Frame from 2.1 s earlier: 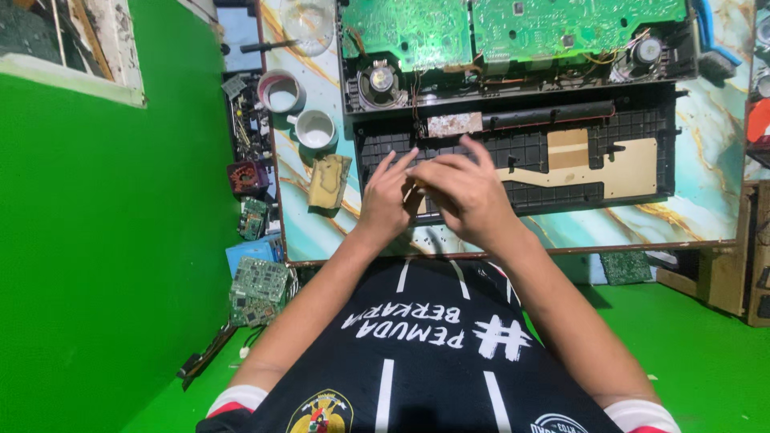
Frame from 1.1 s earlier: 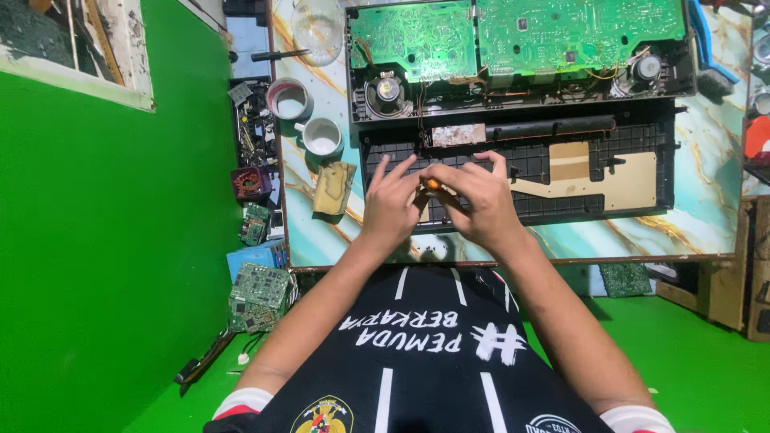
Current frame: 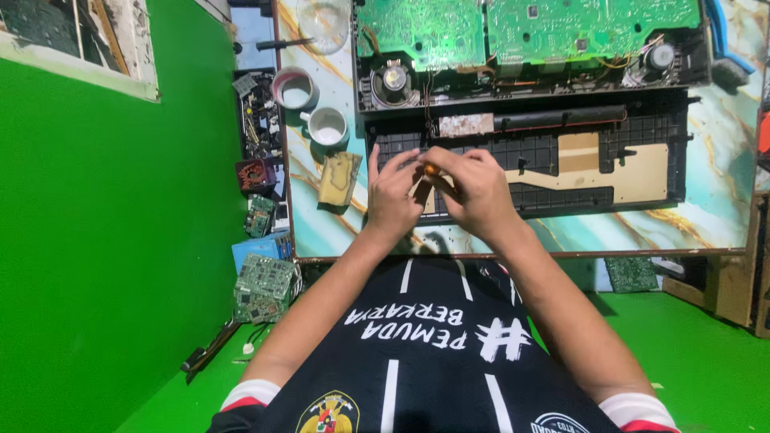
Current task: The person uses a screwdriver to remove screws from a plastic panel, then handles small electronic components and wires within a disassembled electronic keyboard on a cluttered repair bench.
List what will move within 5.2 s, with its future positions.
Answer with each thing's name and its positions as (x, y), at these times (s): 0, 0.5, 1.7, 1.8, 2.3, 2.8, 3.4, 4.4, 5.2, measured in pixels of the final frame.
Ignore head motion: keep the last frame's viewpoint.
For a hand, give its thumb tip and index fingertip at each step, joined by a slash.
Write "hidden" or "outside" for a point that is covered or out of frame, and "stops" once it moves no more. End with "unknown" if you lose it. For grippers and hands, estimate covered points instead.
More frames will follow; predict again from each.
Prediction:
orange and black screwdriver: (431, 170) (474, 171) (581, 215) stops
left hand: (428, 181)/(429, 166) (430, 181)/(437, 172) (547, 232)/(550, 224) (545, 236)/(552, 225) (521, 227)/(528, 217) (518, 225)/(526, 212) (525, 239)/(520, 238) (433, 252)/(433, 243) (440, 245)/(440, 239)
right hand: (433, 180)/(426, 155) (498, 178)/(506, 153) (594, 233)/(586, 222) (600, 234)/(593, 225) (591, 227)/(584, 215) (590, 226)/(583, 208) (579, 225)/(585, 223) (451, 244)/(454, 237) (447, 241)/(452, 238)

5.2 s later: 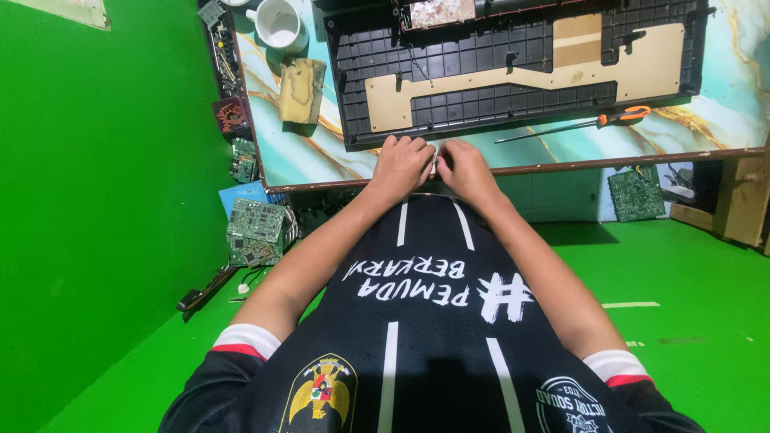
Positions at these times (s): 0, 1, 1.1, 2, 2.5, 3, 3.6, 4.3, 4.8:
small black screw: hidden (441, 137) (446, 134) (485, 86) (472, 61) stops
left hand: (430, 163)/(430, 155) (435, 138)/(441, 141) (442, 137)/(445, 141) (475, 95)/(482, 99) (465, 62)/(464, 52) (462, 68)/(458, 56) stops
right hand: (439, 159)/(444, 154) (450, 141)/(446, 134) (453, 137)/(450, 131) (491, 86)/(490, 83) (477, 72)/(480, 69) stops

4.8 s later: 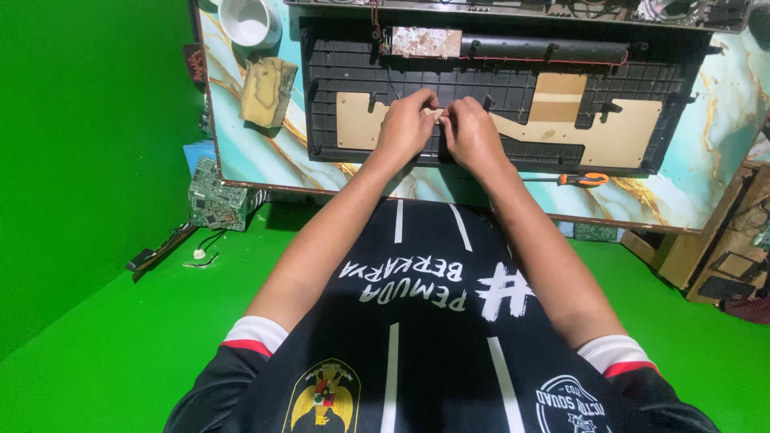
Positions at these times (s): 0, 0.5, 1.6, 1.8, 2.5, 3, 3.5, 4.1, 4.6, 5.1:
orange and black screwdriver: (552, 179) (552, 179) (552, 179) (552, 179) (552, 179) (552, 179) (552, 179) (552, 179) (552, 179) (567, 162)
left hand: (437, 112)/(434, 101) (437, 113)/(434, 102) (436, 112)/(435, 104) (437, 114)/(435, 105) (435, 112)/(433, 105) (438, 123)/(434, 127) (489, 212)/(489, 206) (606, 234)/(603, 225) (579, 192)/(589, 178) (565, 184)/(577, 173)
right hand: (446, 118)/(450, 115) (448, 116)/(453, 114) (448, 117)/(452, 115) (449, 116)/(454, 115) (451, 114)/(453, 111) (465, 134)/(469, 135) (507, 210)/(508, 209) (622, 233)/(621, 225) (629, 194)/(631, 181) (608, 190)/(620, 170)

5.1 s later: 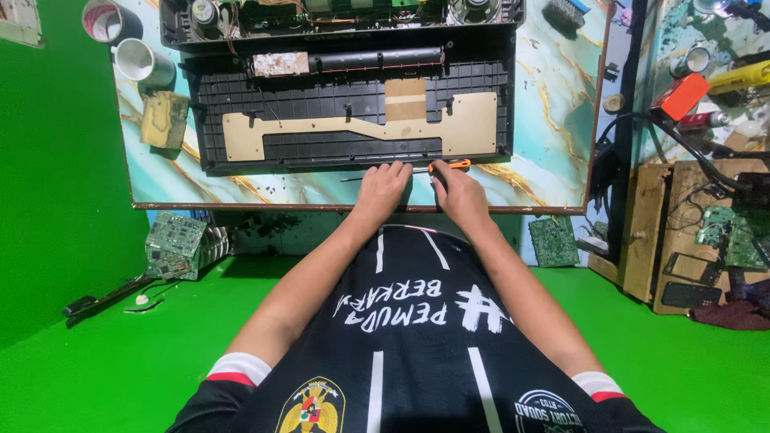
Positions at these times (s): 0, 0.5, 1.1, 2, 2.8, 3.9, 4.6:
orange and black screwdriver: (422, 170) (434, 171) (450, 175) (390, 179) (375, 180) (390, 170) (398, 177)
left hand: (400, 181)/(407, 171) (408, 186)/(408, 179) (384, 195)/(398, 177) (293, 141)/(290, 129) (302, 136)/(301, 128) (304, 137)/(304, 129) (307, 131)/(308, 127)
right hand: (432, 181)/(436, 162) (437, 183)/(442, 174) (437, 183)/(435, 177) (324, 158)/(326, 150) (311, 144)/(316, 140) (323, 139)/(327, 137) (333, 142)/(334, 140)

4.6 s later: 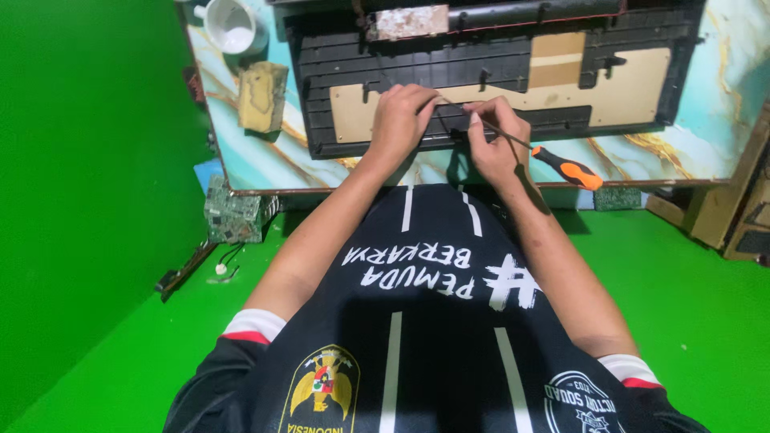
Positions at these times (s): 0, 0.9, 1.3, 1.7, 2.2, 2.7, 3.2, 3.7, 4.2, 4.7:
orange and black screwdriver: (526, 144) (604, 128) (624, 121) (609, 85) (589, 86) (575, 86) (578, 86) (581, 85) (588, 87) (590, 89)
left hand: (434, 102)/(435, 96) (571, 148)/(578, 147) (584, 132)/(582, 148) (562, 126)/(582, 87) (563, 128)/(577, 86) (566, 127)/(586, 78) (574, 130)/(590, 77) stops
right hand: (477, 116)/(477, 114) (605, 152)/(604, 139) (618, 149)/(617, 145) (604, 120)/(605, 117) (589, 117)/(590, 114) (578, 117)/(582, 114) (580, 115)/(586, 115) (586, 117)/(591, 116) (586, 119)/(591, 117) (600, 115)/(607, 119)

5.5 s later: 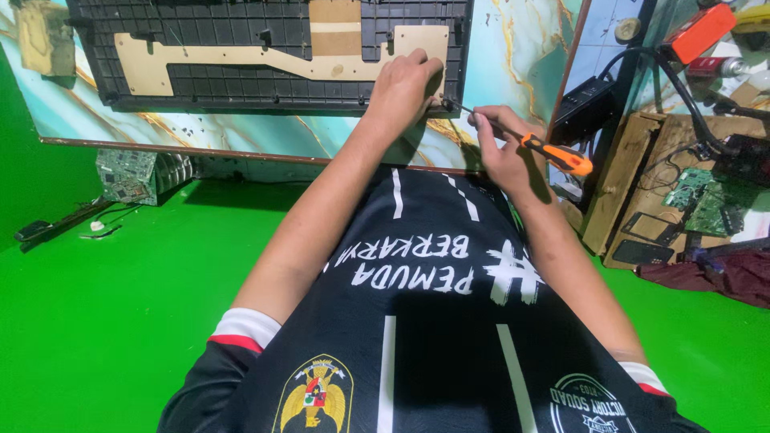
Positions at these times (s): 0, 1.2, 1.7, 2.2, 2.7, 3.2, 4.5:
orange and black screwdriver: (522, 137) (515, 138) (489, 96) (484, 91) (483, 102) (477, 100) (486, 117)
left hand: (428, 94)/(436, 70) (433, 100)/(433, 78) (432, 108)/(435, 78) (441, 105)/(462, 70) (471, 116)/(483, 98) (470, 114)/(475, 95) (480, 131)/(498, 93)
right hand: (480, 117)/(477, 110) (476, 116)/(473, 111) (460, 97)/(462, 94) (458, 102)/(458, 91) (502, 144)/(502, 88) (482, 119)/(481, 92) (469, 130)/(495, 99)

